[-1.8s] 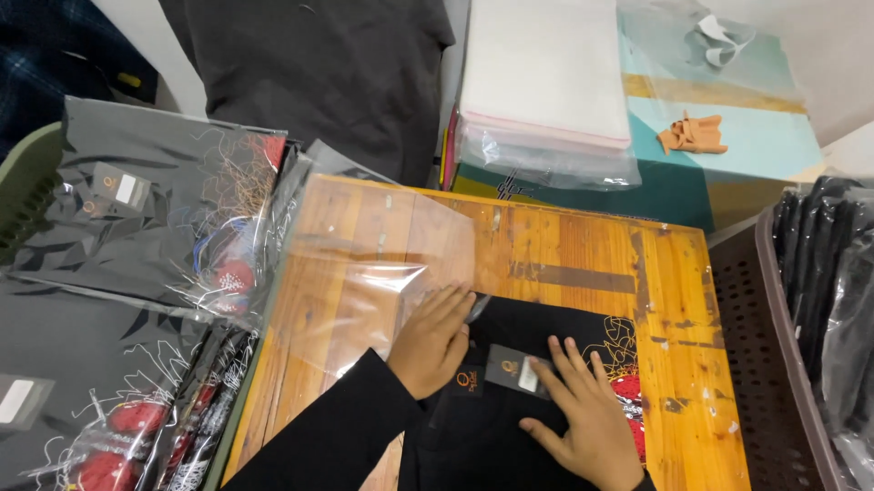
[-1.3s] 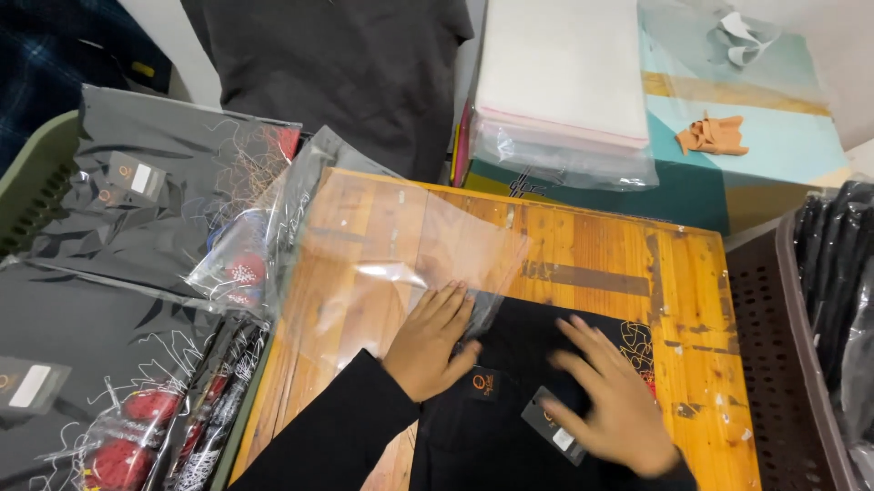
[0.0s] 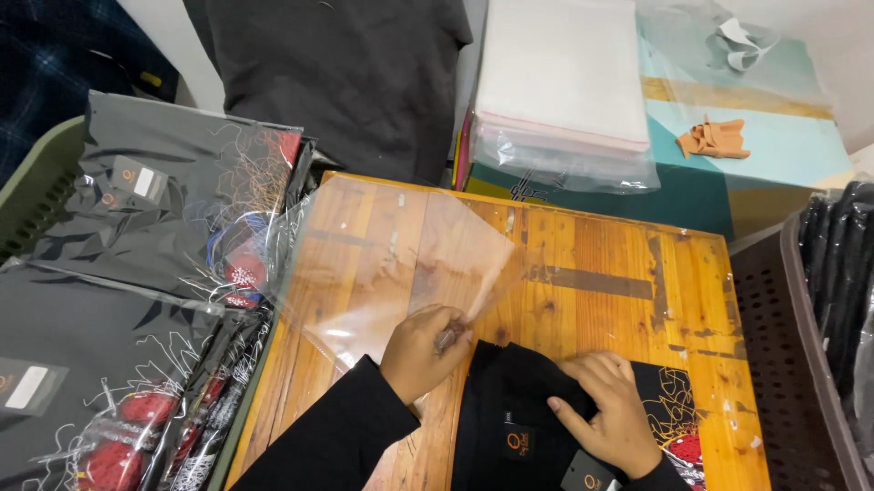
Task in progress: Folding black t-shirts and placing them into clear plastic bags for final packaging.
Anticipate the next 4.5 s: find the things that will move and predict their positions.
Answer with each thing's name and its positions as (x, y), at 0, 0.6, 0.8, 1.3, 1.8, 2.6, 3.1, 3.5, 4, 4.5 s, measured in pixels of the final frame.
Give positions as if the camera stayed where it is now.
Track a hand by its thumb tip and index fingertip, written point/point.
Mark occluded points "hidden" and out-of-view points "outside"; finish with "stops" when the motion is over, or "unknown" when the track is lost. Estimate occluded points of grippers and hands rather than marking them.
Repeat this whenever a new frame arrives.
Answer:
clear plastic bag: (389, 280) (437, 271) (443, 269) (450, 272) (493, 267) (429, 205) (417, 262) (445, 278) (450, 235) (456, 264)
left hand: (464, 330)/(465, 326) (471, 342)/(478, 337) (477, 352)/(494, 345) (477, 338)/(479, 299) (489, 313)/(489, 264) (392, 319)/(414, 287) (422, 385)/(435, 374) (322, 252)/(322, 252) (323, 241)/(268, 189) (339, 246)/(327, 234)
right hand: (551, 397)/(554, 373) (546, 399)/(554, 377) (543, 408)/(548, 381) (544, 405)/(550, 383) (537, 297)/(576, 267) (454, 284)/(422, 276) (437, 315)/(429, 307) (498, 327)/(494, 316) (510, 309)/(501, 305) (490, 323)/(490, 319)

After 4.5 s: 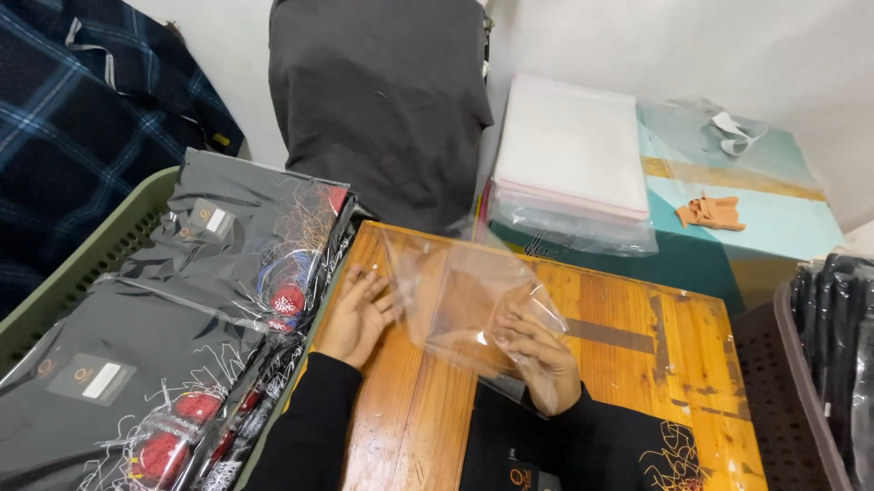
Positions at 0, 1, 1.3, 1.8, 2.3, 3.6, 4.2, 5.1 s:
folded black t-shirt with red print: (584, 461) (584, 461) (584, 461) (573, 465) (578, 476) (556, 427) (546, 415) (534, 412)
clear plastic bag: (471, 300) (412, 323) (413, 323) (418, 323) (422, 319) (427, 331) (430, 326) (428, 323)
left hand: (373, 279)/(364, 269) (378, 342)/(383, 317) (491, 367)/(474, 356) (489, 374)/(497, 349) (481, 367)/(496, 342) (499, 419)/(507, 356) (480, 391)/(492, 353) (486, 404)/(497, 355)
right hand: (500, 355)/(499, 350) (449, 406)/(434, 398) (459, 432)/(440, 431) (527, 392)/(538, 384) (572, 425)/(574, 419) (559, 335)/(582, 322) outside/(508, 441) outside/(477, 461)

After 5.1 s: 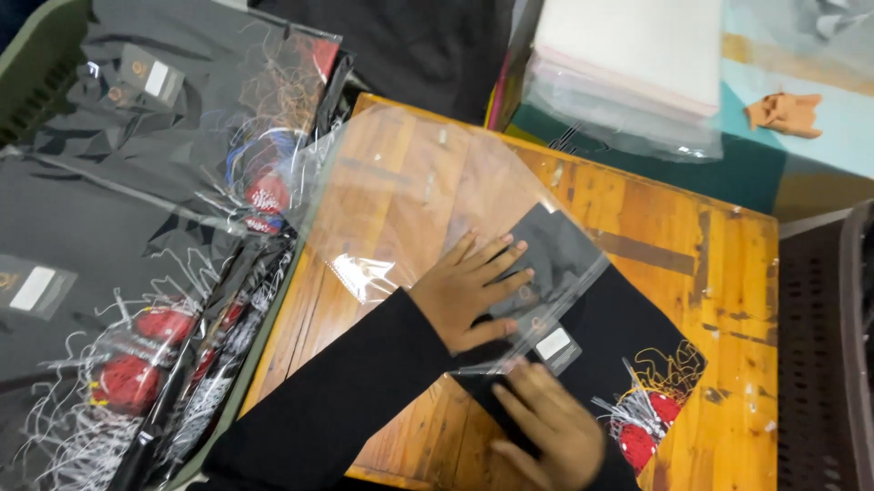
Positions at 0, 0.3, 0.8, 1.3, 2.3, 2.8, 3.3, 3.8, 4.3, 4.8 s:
folded black t-shirt with red print: (574, 341) (567, 339) (533, 314) (509, 313) (501, 307) (522, 322) (576, 402) (563, 402) (589, 401) (583, 359)
clear plastic bag: (451, 232) (455, 229) (445, 231) (433, 242) (434, 235) (461, 236) (600, 304) (592, 305) (600, 370) (595, 341)
left hand: (517, 329)/(534, 275) (551, 410)/(564, 330) (551, 414)/(572, 335) (474, 409)/(465, 349) (421, 375)/(425, 371) (420, 369)/(424, 370) (461, 344)/(456, 357) (460, 345)/(453, 365) (455, 408)/(427, 428) (456, 378)/(452, 387)
right hand: (499, 436)/(502, 387) (596, 457)/(601, 388) (548, 415)/(578, 352) (571, 377)/(569, 315) (563, 225)/(564, 229) (590, 261)/(591, 257) unknown

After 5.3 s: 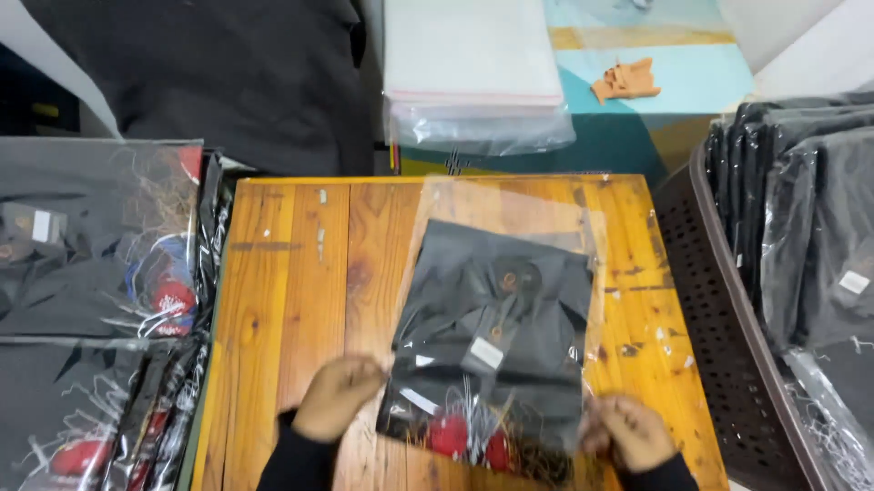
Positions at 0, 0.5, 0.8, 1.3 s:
folded black t-shirt with red print: (492, 348) (496, 322) (496, 321) (510, 383)
clear plastic bag: (494, 327) (499, 309) (498, 312) (509, 363)
left hand: (383, 375)/(381, 387) (386, 401)/(376, 421) (390, 367)/(394, 371) (392, 412)/(386, 414)
right hand: (596, 400)/(587, 415) (605, 398)/(601, 424) (603, 378)/(594, 400) (634, 398)/(623, 421)

